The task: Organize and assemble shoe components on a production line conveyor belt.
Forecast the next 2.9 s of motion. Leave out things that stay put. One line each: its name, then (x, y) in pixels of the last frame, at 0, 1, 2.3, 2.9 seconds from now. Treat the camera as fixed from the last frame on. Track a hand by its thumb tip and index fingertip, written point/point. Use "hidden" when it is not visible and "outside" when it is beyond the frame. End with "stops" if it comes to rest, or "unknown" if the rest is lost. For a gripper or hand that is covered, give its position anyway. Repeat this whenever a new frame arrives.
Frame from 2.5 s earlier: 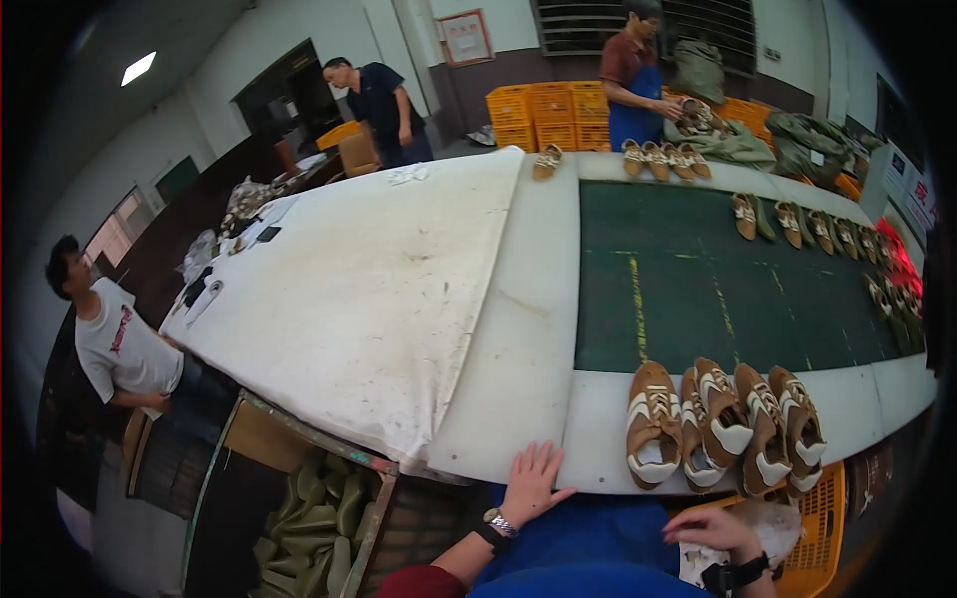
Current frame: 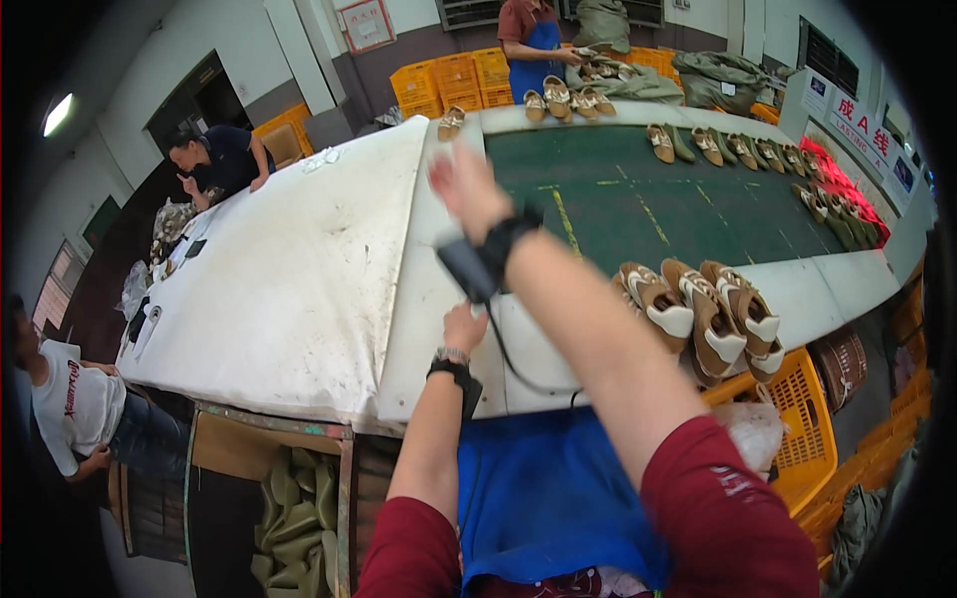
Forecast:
right hand: (450, 133)/(443, 139) (500, 319)/(501, 299) (512, 316)/(509, 293) (511, 315)/(507, 294)

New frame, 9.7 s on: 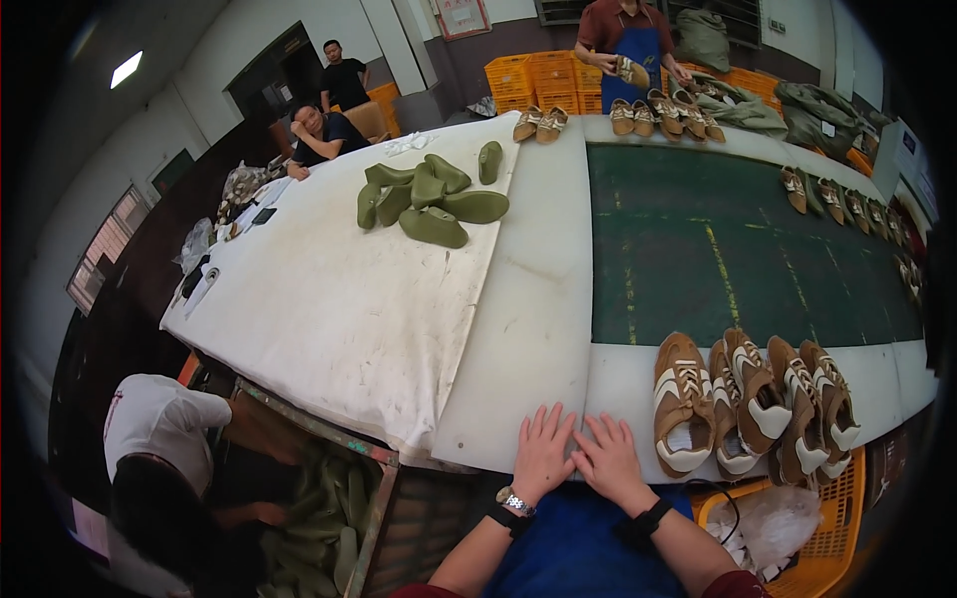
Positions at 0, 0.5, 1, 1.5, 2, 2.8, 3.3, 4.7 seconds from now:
left hand: (574, 452)/(572, 414) (575, 448)/(570, 415) (569, 549)/(573, 523) (571, 544)/(573, 527) stops
right hand: (575, 456)/(578, 434) (574, 455)/(580, 427) (646, 546)/(641, 521) stops

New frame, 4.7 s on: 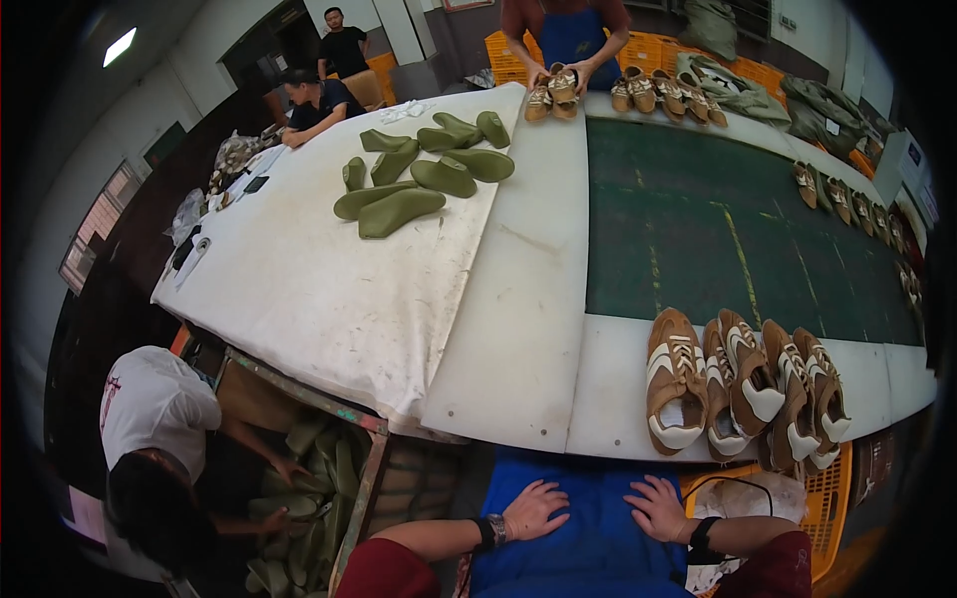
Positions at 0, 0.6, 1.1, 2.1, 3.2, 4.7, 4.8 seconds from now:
brown sneaker upper with white stripes: (538, 102) (538, 102) (538, 102) (485, 244) (524, 307) (666, 370) (665, 370)
brown sneaker upper with white stripes: (562, 87) (562, 87) (562, 87) (526, 255) (515, 353) (713, 359) (719, 352)
brown sneaker upper with white stripes: (567, 106) (567, 106) (567, 106) (558, 247) (704, 354) stops
right hand: (633, 517)/(627, 501) (632, 516)/(625, 499) (699, 551)/(659, 524) (554, 278)/(563, 263) (578, 366)/(576, 333) (716, 413)/(715, 403) (725, 416)/(729, 405)

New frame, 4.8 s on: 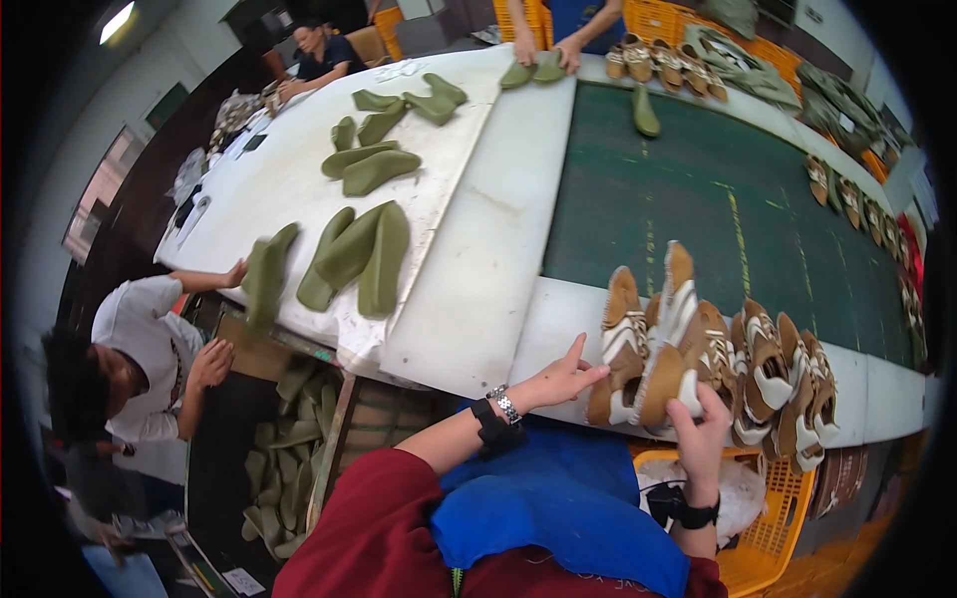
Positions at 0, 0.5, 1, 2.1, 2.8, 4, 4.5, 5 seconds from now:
brown sneaker upper with white stripes: (619, 344) (619, 344) (619, 344) (619, 344) (605, 335) (582, 248) (653, 168) (653, 168)
brown sneaker upper with white stripes: (671, 336) (687, 360) stops
olive green shoe last: (383, 259) (382, 257) (419, 318) (682, 212) (673, 211) (673, 211) (679, 214) (696, 226)
left hand: (604, 370)/(578, 339) (415, 300)/(383, 273) (438, 310)/(467, 310) (577, 386)/(581, 354) (598, 387)/(583, 331) (492, 351)/(496, 327) (388, 336)/(388, 320) (342, 265)/(326, 248)
right hand: (668, 404)/(675, 394) (700, 392)/(705, 354) (513, 356)/(516, 337) (691, 232)/(701, 232) (713, 258)/(713, 235) (592, 280)/(597, 259) (666, 193)/(666, 173) (725, 330)/(713, 301)

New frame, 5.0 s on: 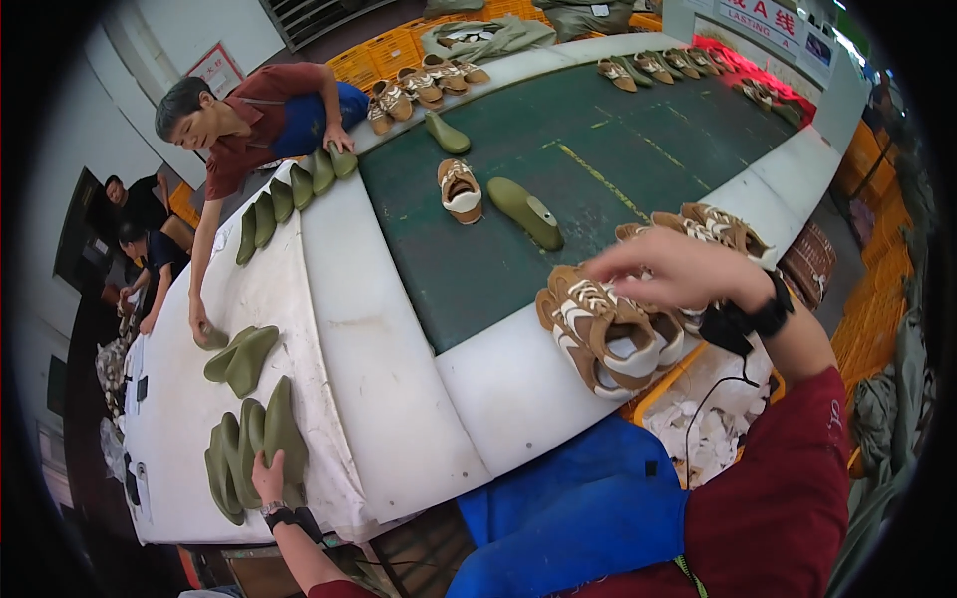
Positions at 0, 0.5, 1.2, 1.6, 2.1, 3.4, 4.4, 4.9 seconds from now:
brown sneaker upper with white stripes: (606, 318) (606, 318) (601, 317) (593, 311) (508, 377) (523, 387) (522, 413) (505, 411)
olive green shoe last: (284, 438) (364, 368) (447, 260) stops
left hand: (283, 457)/(260, 451) (344, 395)/(368, 387) (426, 305)/(445, 293) (536, 411)/(540, 396) (389, 376)/(410, 360) (542, 435)/(518, 390) (523, 436)/(518, 407) (504, 444)/(503, 419)
right hand: (619, 290)/(592, 275) (656, 395)/(644, 383) (638, 377)/(639, 344) (617, 356)/(623, 328) (603, 344)/(564, 355) (552, 416)/(534, 381) (537, 434)/(528, 413) (513, 443)/(514, 433)

